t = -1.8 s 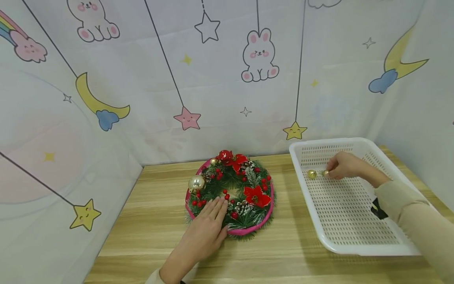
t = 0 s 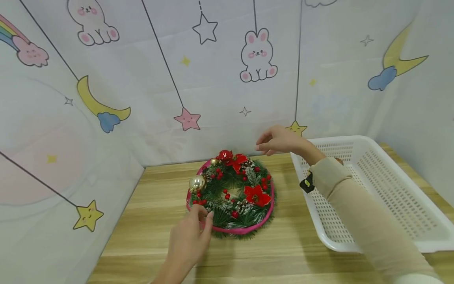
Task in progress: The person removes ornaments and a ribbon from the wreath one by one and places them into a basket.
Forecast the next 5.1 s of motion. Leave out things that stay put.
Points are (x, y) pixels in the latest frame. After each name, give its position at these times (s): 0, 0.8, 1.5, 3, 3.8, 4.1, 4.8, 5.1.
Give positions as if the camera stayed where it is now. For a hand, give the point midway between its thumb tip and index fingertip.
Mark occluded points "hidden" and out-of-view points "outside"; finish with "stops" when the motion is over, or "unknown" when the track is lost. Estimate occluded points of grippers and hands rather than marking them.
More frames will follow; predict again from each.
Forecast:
red ball ornament: (226, 156) (226, 156) (232, 156) (247, 171) (253, 177) stops
small gold ball ornament: (214, 162) (214, 162) (222, 158) (243, 165) (253, 170) stops
large champagne ball ornament: (197, 184) (197, 184) (195, 173) (213, 164) (225, 160) stops
left hand: (208, 213) (197, 208) (184, 194) (193, 194) (198, 186) (209, 193) (230, 209) (234, 212)
right hand: (252, 147) (240, 160) (249, 171) (254, 200) (261, 197) (258, 177) (250, 175) (246, 178)

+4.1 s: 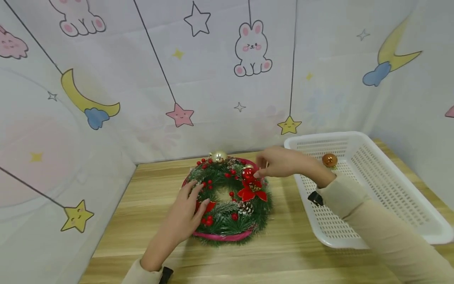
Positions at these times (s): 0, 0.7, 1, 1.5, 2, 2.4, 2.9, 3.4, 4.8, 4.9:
red ball ornament: (248, 174) (248, 174) (248, 174) (247, 173) (250, 171) (254, 166) (257, 166) (264, 164) (303, 157) (305, 157)
left hand: (203, 191) (225, 208) (228, 210) (230, 212) unknown
right hand: (253, 175) (244, 172) (241, 176) (240, 177) (243, 174) (248, 169) (252, 170) (258, 167) (297, 157) (300, 157)

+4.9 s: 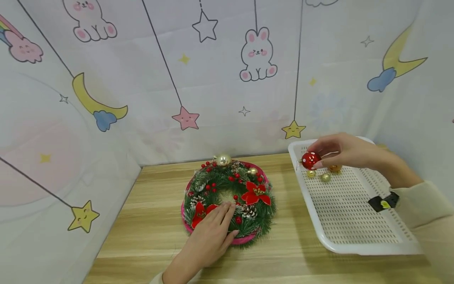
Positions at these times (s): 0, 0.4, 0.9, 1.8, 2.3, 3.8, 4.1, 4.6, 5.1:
red ball ornament: (310, 160) (319, 163) (319, 178) (317, 189) (317, 190) stops
right hand: (305, 161) (314, 163) (313, 177) (313, 188) (314, 188) (293, 161) (281, 159) (265, 157) (249, 158)

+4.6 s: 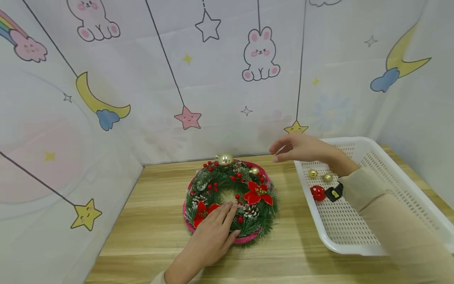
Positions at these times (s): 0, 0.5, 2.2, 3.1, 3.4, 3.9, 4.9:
small gold ball ornament: (255, 171) (255, 171) (252, 170) (238, 171) (236, 173) (230, 174) (223, 176)
right hand: (267, 157) (251, 158) (247, 171) (233, 173) (230, 174) (225, 175) (218, 177)

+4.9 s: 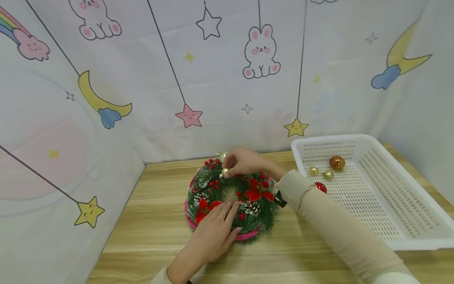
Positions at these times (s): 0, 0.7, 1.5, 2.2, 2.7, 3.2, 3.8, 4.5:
small gold ball ornament: (226, 172) (240, 162) (283, 158) (319, 156) (327, 163) (327, 173) (330, 184) (332, 191)
right hand: (220, 173) (235, 165) (277, 160) (311, 159) (320, 165) (319, 176) (324, 184) (315, 173)

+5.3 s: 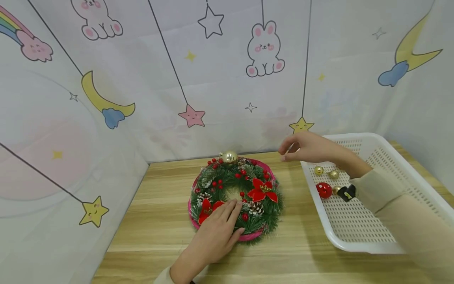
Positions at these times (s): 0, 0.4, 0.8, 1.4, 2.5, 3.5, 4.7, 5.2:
large champagne ball ornament: (230, 157) (230, 157) (230, 157) (229, 156) (229, 155) (230, 149) (222, 151) (217, 152)
right hand: (275, 158) (259, 154) (244, 155) (233, 156) (225, 157) (223, 152) (216, 153) (213, 154)

